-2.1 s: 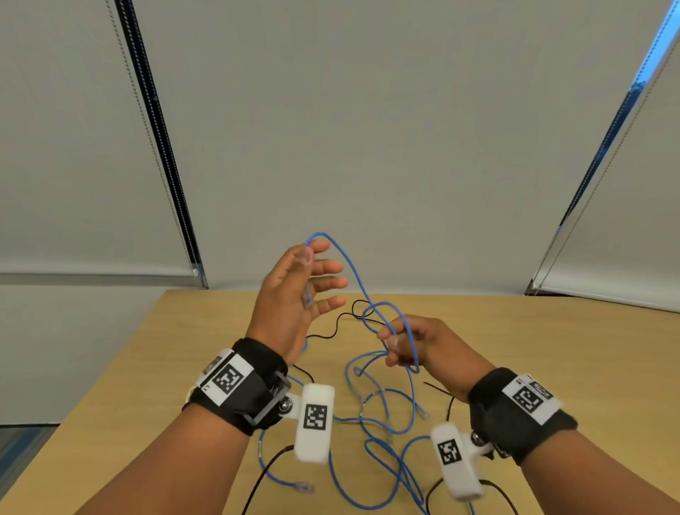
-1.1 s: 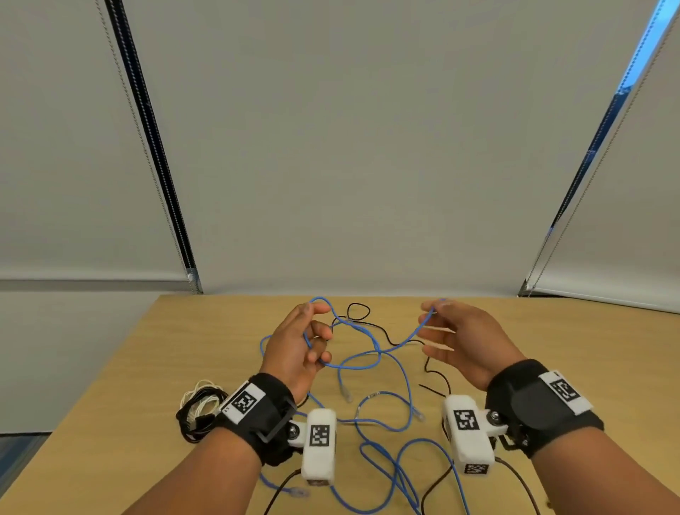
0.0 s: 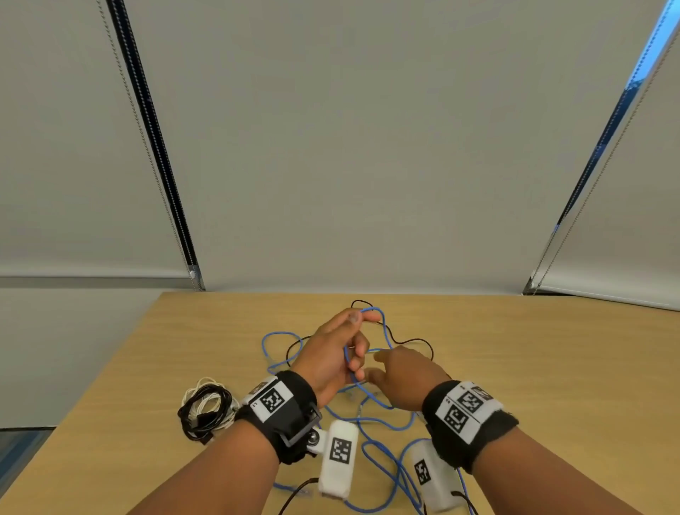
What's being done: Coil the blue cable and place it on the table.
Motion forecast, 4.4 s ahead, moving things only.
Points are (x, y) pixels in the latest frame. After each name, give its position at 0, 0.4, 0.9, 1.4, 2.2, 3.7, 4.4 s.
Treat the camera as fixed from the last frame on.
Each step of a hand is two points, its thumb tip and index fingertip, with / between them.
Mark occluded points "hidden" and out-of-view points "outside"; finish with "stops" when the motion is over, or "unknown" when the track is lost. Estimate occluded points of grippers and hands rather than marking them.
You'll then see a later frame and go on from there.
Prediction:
blue ethernet cable: (369, 356) (360, 339) (400, 356) (390, 345) (356, 339) (381, 299) (313, 278)
left hand: (358, 313)/(378, 318) (303, 318)/(320, 317) (298, 338)/(297, 328) (356, 291)/(359, 304) (320, 258)/(333, 257) (365, 291)/(391, 319) (285, 229)/(299, 245)
right hand: (366, 371)/(376, 375) (379, 330)/(382, 338) (441, 265)/(417, 264) (379, 294)/(383, 309) (361, 353)/(363, 363) (389, 276)/(387, 280) (352, 347)/(339, 357)

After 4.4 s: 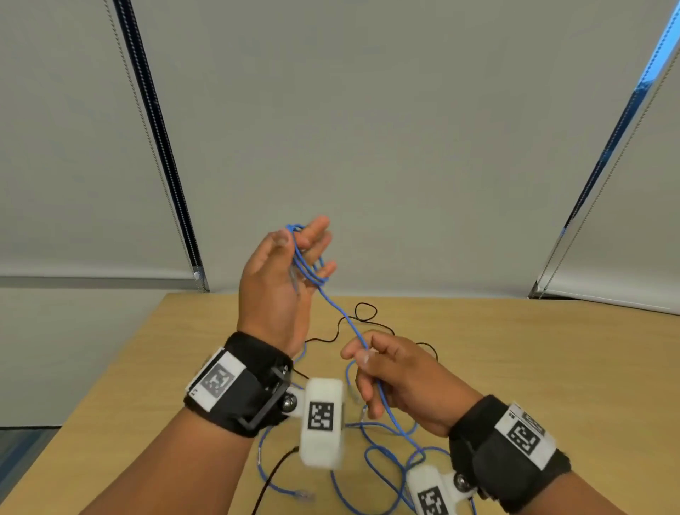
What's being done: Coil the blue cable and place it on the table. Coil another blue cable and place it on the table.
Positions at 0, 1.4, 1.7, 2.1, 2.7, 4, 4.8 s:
blue ethernet cable: (319, 281) (364, 347) (370, 356) (374, 377) (356, 352) (361, 369) (304, 384)
left hand: (291, 232)/(305, 248) (355, 328)/(366, 356) (365, 321)/(372, 352) (363, 347)/(372, 362) (336, 333)/(352, 338) (345, 340)/(356, 351) (288, 363)/(296, 374)
right hand: (358, 351)/(345, 361) (363, 333)/(377, 353) (372, 308)/(376, 329) (370, 320)/(378, 346) (391, 327)/(393, 339) (380, 354)/(365, 360) (331, 371)/(330, 375)

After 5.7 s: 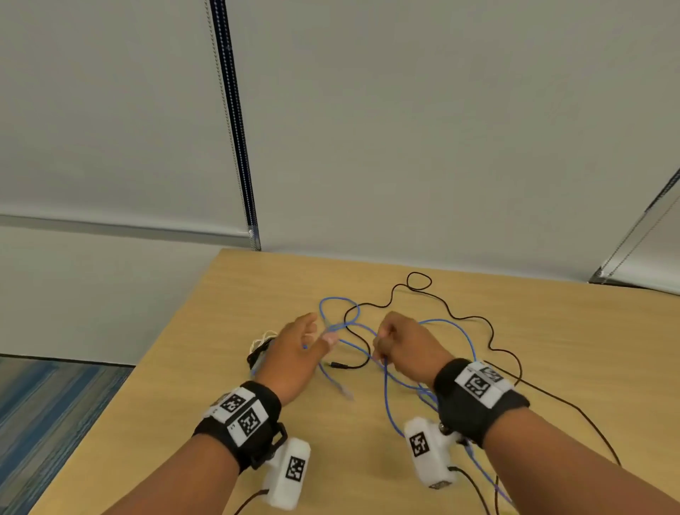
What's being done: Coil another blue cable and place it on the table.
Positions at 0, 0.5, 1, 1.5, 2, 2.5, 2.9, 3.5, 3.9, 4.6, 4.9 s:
long blue ethernet cable: (388, 372) (469, 319) (551, 276) (554, 341) (509, 299) (480, 313) (503, 315) (435, 206) (499, 264) (473, 185) (462, 223)
left hand: (331, 336)/(319, 317) (404, 276)/(410, 273) (402, 168)/(433, 184) (469, 262)/(476, 275) (461, 244)/(473, 273) (405, 256)/(405, 268) (473, 290)/(478, 324) (381, 168)/(396, 169) (451, 275)/(449, 304) (399, 166)/(421, 191) (431, 219)/(435, 231)
right hand: (382, 338)/(381, 342) (469, 262)/(470, 267) (487, 275)/(487, 275) (523, 289)/(499, 301) (495, 280)/(491, 295) (467, 315)/(458, 329) (516, 253)/(508, 267) (446, 322)/(436, 319) (506, 250)/(492, 269) (467, 311)/(455, 314) (485, 315)/(472, 327)

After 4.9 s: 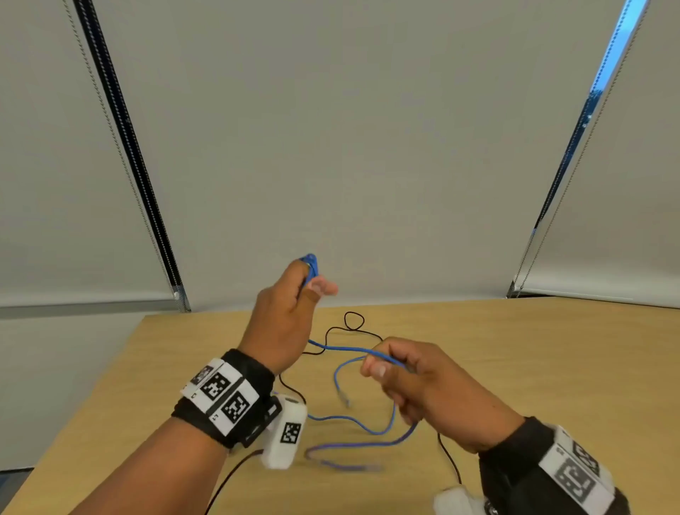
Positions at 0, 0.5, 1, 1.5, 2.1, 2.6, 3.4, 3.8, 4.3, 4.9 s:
long blue ethernet cable: (313, 292) (381, 347) (325, 303) (352, 374) (373, 388) (366, 392) (355, 368) (323, 364) (352, 362) (370, 355)
left hand: (319, 276)/(325, 287) (370, 333)/(377, 363) (299, 272)/(316, 294) (353, 342)/(356, 372) (352, 350)/(361, 371) (348, 357)/(351, 379) (336, 350)/(354, 362) (297, 344)/(310, 363) (326, 352)/(337, 364) (341, 344)/(352, 355)
right hand: (372, 365)/(365, 378) (402, 309)/(400, 325) (368, 358)/(351, 367) (365, 349)/(371, 367) (372, 337)/(379, 353) (374, 372)/(364, 389) (350, 374)/(357, 389) (380, 361)/(377, 380) (396, 352)/(378, 355) (399, 340)/(381, 342)

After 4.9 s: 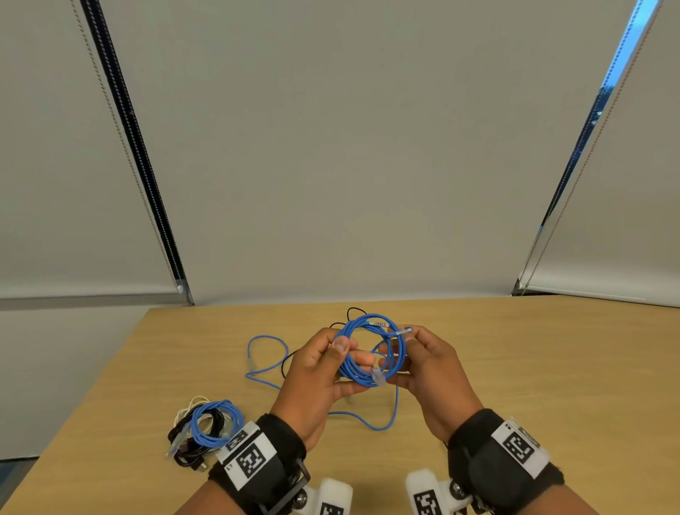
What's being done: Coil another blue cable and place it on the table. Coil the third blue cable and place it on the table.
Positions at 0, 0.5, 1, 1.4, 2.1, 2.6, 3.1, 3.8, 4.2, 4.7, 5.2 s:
long blue ethernet cable: (371, 349) (348, 350) (345, 377) (354, 393) (327, 382) (345, 384) (342, 378) (342, 396) (287, 441) (205, 430) (205, 428)
light blue ethernet cable: (340, 413) (340, 413) (340, 413) (340, 413) (340, 413) (340, 413) (340, 413) (340, 413) (340, 413) (228, 399) (219, 357)
left hand: (342, 338)/(353, 349) (323, 341)/(335, 353) (347, 394)/(335, 346) (363, 394)/(357, 357) (325, 360)/(317, 371) (335, 350)/(338, 366) (329, 345)/(336, 342) (324, 370)/(330, 379) (272, 418)/(280, 426) (190, 406)/(196, 396) (274, 348)/(278, 339)
right hand: (401, 335)/(383, 337) (366, 378)/(362, 361) (396, 341)/(390, 365) (365, 355)/(371, 385) (376, 393)/(377, 397) (374, 365)/(363, 366) (349, 378)/(345, 382) (358, 373)/(358, 381) (316, 410)/(313, 425) (268, 397)/(278, 388) (294, 338)/(295, 351)

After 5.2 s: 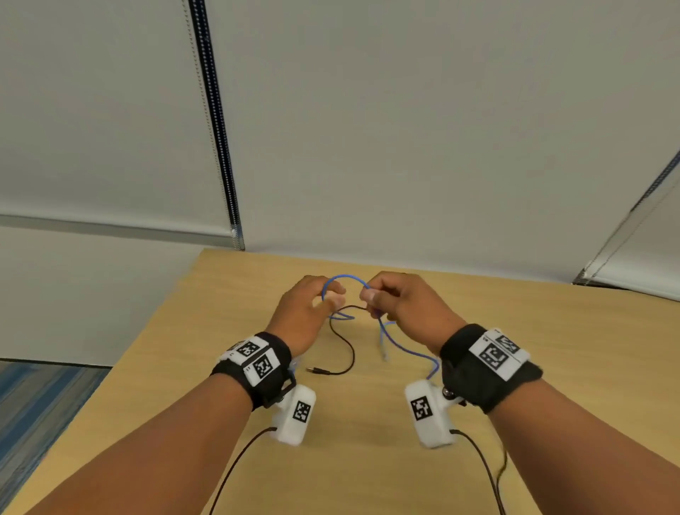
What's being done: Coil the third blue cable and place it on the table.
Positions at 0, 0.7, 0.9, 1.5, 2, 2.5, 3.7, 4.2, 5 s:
light blue ethernet cable: (367, 292) (520, 345) (521, 336) (553, 329) (607, 360) outside (555, 286) (565, 244) (548, 297)
left hand: (340, 300)/(343, 292) (413, 310)/(423, 316) (450, 319)/(464, 324) (460, 353)/(455, 362) (442, 252)/(457, 253) (517, 287)/(513, 321) (467, 286)/(477, 317) (462, 232)/(465, 265) (472, 293)/(473, 325)
right hand: (365, 293)/(366, 306) (531, 294)/(537, 263) (467, 325)/(461, 302) (502, 303)/(489, 302) (476, 377)/(460, 374) (534, 295)/(543, 303) (506, 270)/(493, 285) (500, 279)/(490, 289) (489, 287)/(492, 296)

